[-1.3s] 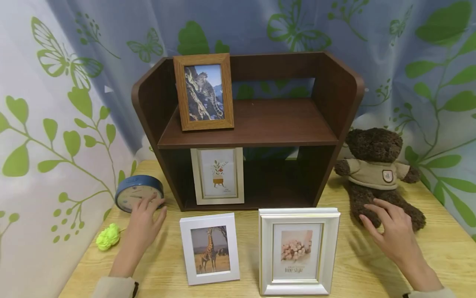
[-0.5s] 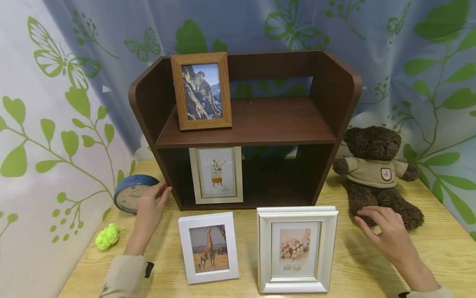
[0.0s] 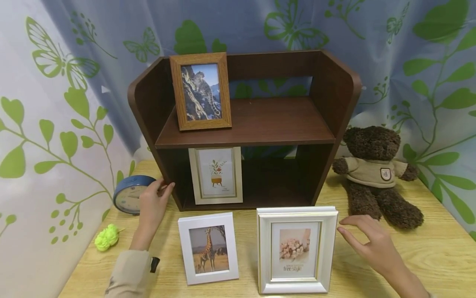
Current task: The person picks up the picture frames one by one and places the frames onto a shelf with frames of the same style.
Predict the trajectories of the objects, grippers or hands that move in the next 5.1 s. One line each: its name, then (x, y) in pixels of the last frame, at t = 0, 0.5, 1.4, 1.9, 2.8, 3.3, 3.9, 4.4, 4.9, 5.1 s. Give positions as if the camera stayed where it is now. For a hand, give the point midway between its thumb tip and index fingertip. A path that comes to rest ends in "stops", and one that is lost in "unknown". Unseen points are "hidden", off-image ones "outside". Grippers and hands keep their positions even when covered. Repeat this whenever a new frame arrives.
cream picture frame with pink roses print: (295, 249) (295, 249) (295, 249) (296, 250) (296, 251) (293, 250) (289, 249) (288, 249) (287, 244) (287, 240)
right hand: (334, 223) (328, 230) (321, 244) (320, 245) (321, 246) (320, 245) (317, 245) (317, 243) (315, 241) (315, 238)

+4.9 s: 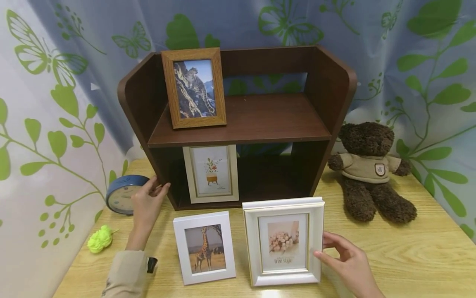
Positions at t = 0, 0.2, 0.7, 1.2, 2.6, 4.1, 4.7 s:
cream picture frame with pink roses print: (283, 242) (284, 237) (282, 228) (283, 214) (278, 182) (270, 174) (269, 174)
right hand: (311, 238) (311, 235) (310, 227) (309, 216) (302, 187) (292, 176) (291, 173)

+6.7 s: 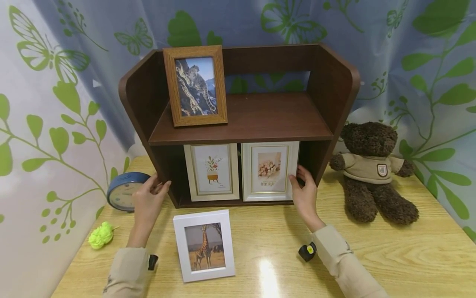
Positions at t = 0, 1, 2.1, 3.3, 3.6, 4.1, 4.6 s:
right hand: (292, 169) (291, 180) (267, 208) (231, 235) (228, 238) stops

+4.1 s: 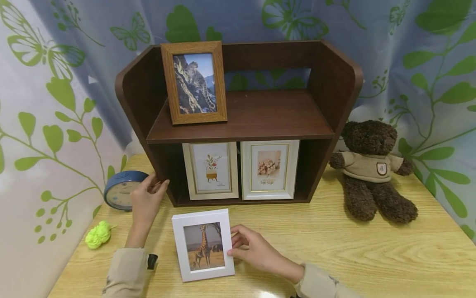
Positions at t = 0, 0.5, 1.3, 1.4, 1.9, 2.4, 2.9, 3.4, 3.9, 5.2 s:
white picture frame with giraffe photo: (204, 245) (204, 246) (204, 244) (204, 244) (207, 241) (217, 232) (230, 214) (239, 200) (248, 181) (277, 128)
right hand: (227, 239) (227, 240) (227, 236) (228, 236) (232, 234) (243, 226) (256, 213) (267, 199) (276, 182) (303, 137)

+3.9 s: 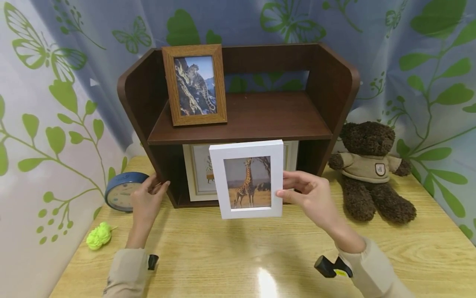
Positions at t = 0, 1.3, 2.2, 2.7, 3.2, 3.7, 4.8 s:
white picture frame with giraffe photo: (248, 181) (276, 128) (283, 94) (281, 92) (282, 91) (280, 90) (278, 90)
right hand: (275, 183) (302, 137) (305, 104) (303, 99) (305, 96) stops

